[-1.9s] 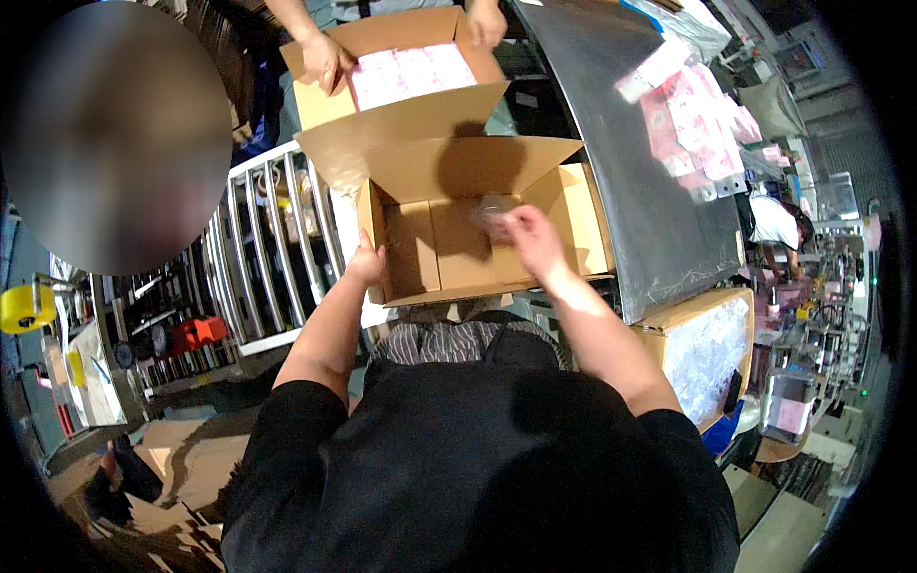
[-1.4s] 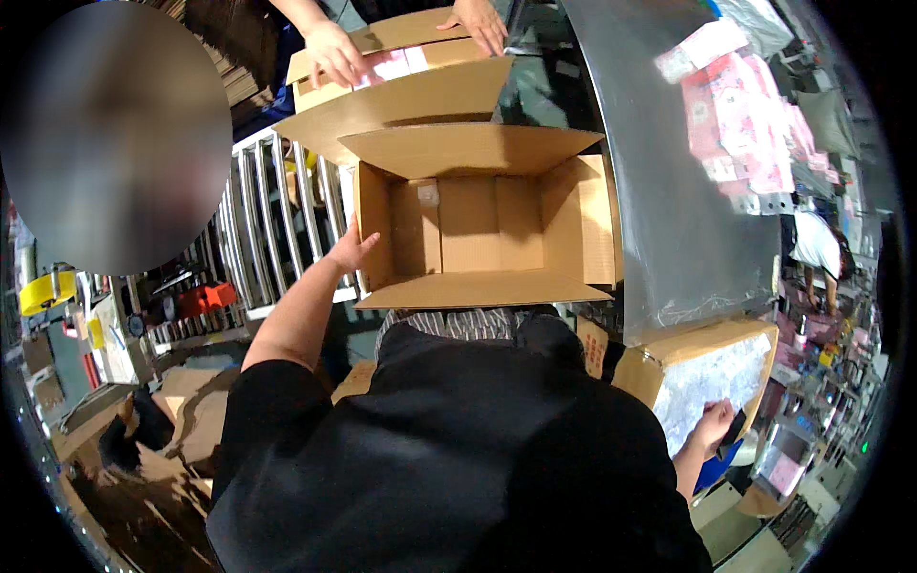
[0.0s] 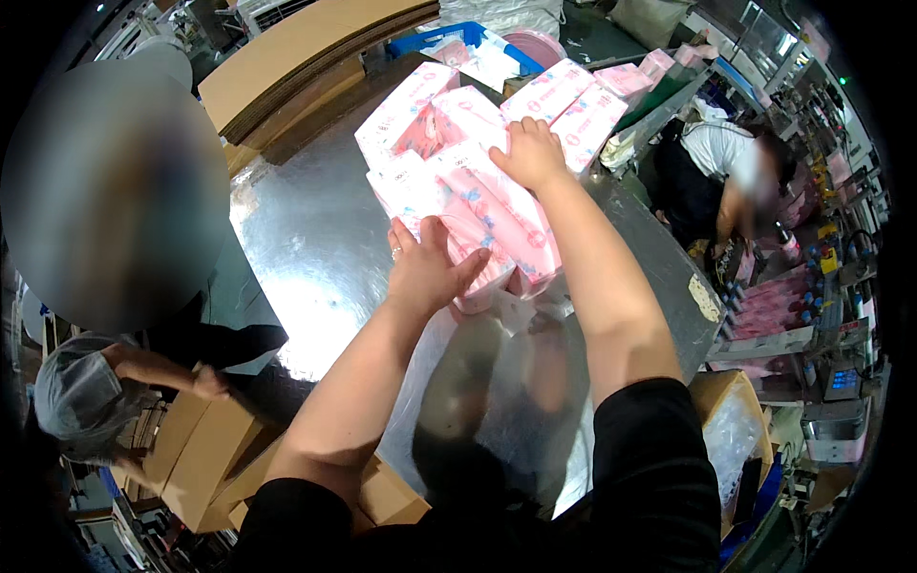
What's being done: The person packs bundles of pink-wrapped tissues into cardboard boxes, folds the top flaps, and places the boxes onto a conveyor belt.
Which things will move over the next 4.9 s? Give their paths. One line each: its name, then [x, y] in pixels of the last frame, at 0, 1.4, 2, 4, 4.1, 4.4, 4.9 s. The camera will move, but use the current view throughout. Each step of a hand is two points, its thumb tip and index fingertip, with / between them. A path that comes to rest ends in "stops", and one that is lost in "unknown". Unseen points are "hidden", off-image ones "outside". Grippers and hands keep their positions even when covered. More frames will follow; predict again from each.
row of pink tissue packs: [470, 208] [452, 316] [465, 375] [354, 501] [358, 498] [355, 497] [364, 500]
left hand: [484, 252]/[429, 229] [443, 439]/[422, 385] [477, 478]/[482, 415] [356, 550]/[338, 522] [361, 548]/[346, 523] [380, 554]/[369, 529] [340, 508]/[347, 506]
right hand: [490, 154]/[513, 129] [554, 216]/[585, 161] [585, 360]/[626, 310] [419, 499]/[376, 489] [419, 499]/[381, 497] [374, 501]/[351, 483] [542, 143]/[578, 108]

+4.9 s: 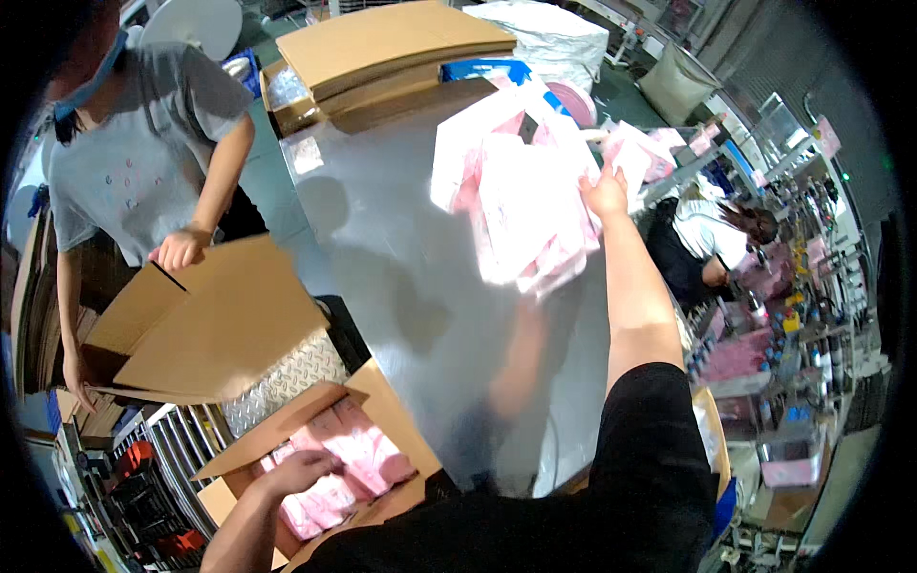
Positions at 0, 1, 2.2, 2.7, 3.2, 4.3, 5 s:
cardboard box: [327, 466] [327, 466] [327, 466] [327, 466] [327, 466] [327, 466] [298, 478]
row of pink tissue packs: [530, 208] [453, 312] [478, 318] [431, 411] [300, 487] [276, 493] [236, 521]
left hand: [339, 463]/[341, 464] [462, 425]/[439, 339] [331, 294]/[368, 292] [273, 401]/[311, 384] [227, 492]/[250, 493] [304, 532]/[284, 495] [309, 571]/[285, 521]
right hand: [578, 180]/[610, 160] [584, 242]/[619, 212] [585, 309]/[572, 305] [537, 381]/[522, 374] [364, 395]/[375, 395] [371, 507]/[345, 489] [324, 486]/[304, 437]

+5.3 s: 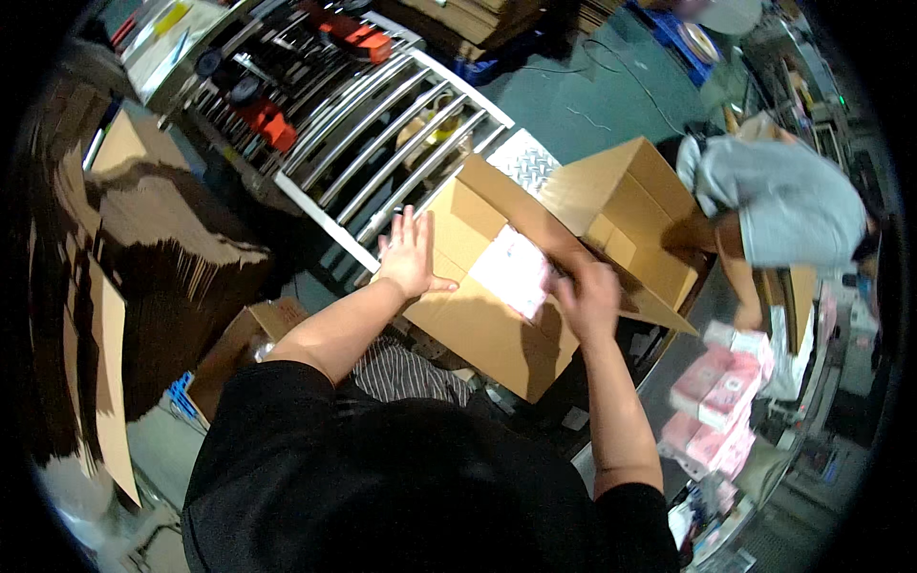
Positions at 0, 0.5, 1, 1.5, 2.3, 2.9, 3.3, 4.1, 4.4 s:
cardboard box: [494, 279] [503, 291] [501, 254] [348, 89] [303, 51] [310, 69] stops
left hand: [453, 287]/[423, 209] [437, 227]/[410, 211] [449, 177]/[431, 157] [391, 122]/[378, 76] [330, 111]/[324, 75] unknown
right hand: [559, 290]/[577, 259] [562, 332]/[579, 329] [555, 329]/[534, 323] [440, 159]/[441, 165] [396, 227]/[398, 213] [478, 265]/[474, 253] [465, 255]/[461, 241] [474, 256]/[469, 243] [464, 252]/[459, 238]

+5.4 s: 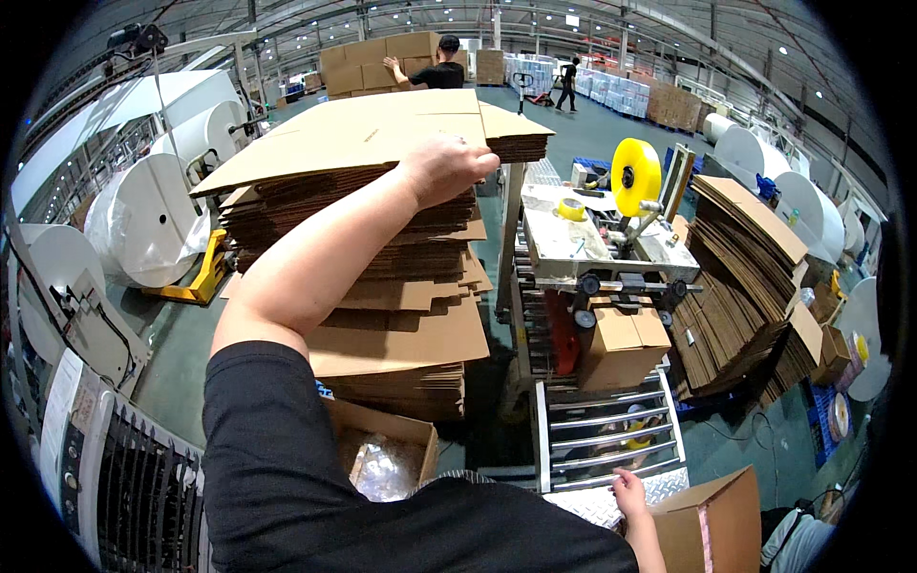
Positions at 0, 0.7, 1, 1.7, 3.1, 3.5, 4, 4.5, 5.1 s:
cardboard box: [365, 132] [384, 117] [379, 105] [780, 279] [696, 504] [646, 563] [670, 568] [661, 568] [622, 495]
left hand: [472, 162]/[482, 158] [429, 171]/[419, 145] [403, 121]/[406, 105] unknown
right hand: [614, 480]/[615, 472] [623, 506]/[624, 498] [627, 519]/[628, 513] [689, 489]/[755, 458] outside outside outside outside/[691, 570] outside

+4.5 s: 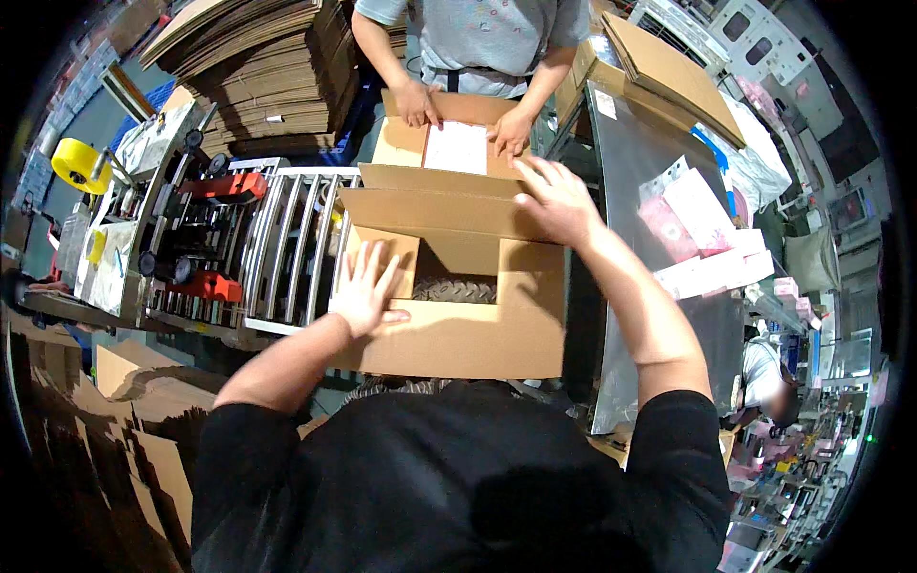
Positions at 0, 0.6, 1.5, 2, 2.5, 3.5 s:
cardboard box: [458, 286] [359, 298] [441, 333] [500, 306] [494, 291] [494, 291]
row of pink tissue packs: [705, 241] [705, 241] [705, 241] [729, 255] [707, 245] [692, 263]
left hand: [408, 316]/[400, 263] [263, 256]/[286, 273] [318, 300]/[311, 284] [469, 240]/[471, 222] [669, 296]/[670, 262] [655, 271]/[651, 235]
right hand: [505, 252]/[497, 227] [471, 321]/[473, 308] [546, 342]/[569, 311] [691, 264]/[705, 260] [703, 230]/[714, 213] [702, 291]/[697, 291]

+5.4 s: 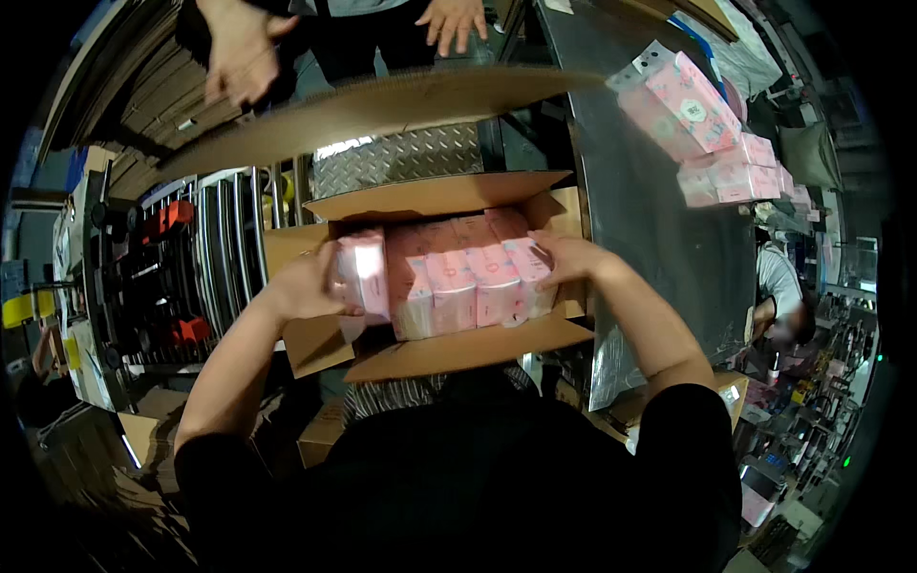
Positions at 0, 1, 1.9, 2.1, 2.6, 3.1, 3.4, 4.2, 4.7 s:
cardboard box: [437, 279] [437, 279] [426, 261] stops
pair of pink tissue packs: hidden [731, 192] [731, 192] [731, 192] [731, 192] [731, 192] [731, 192] [691, 184] [656, 175]
left hand: [340, 290]/[328, 250] [416, 321]/[417, 284] [431, 329]/[427, 333] [438, 342]/[432, 341] [442, 364]/[437, 344] [484, 343]/[491, 314] [436, 293]/[432, 298] [679, 208]/[674, 174] [646, 247]/[645, 182]
right hand: [543, 267]/[532, 228] [695, 397]/[712, 396] [645, 385]/[655, 378] [434, 325]/[457, 279] [643, 456]/[655, 449] [610, 331]/[606, 318] [641, 364]/[643, 352] [695, 208]/[688, 201] [677, 114]/[702, 92]

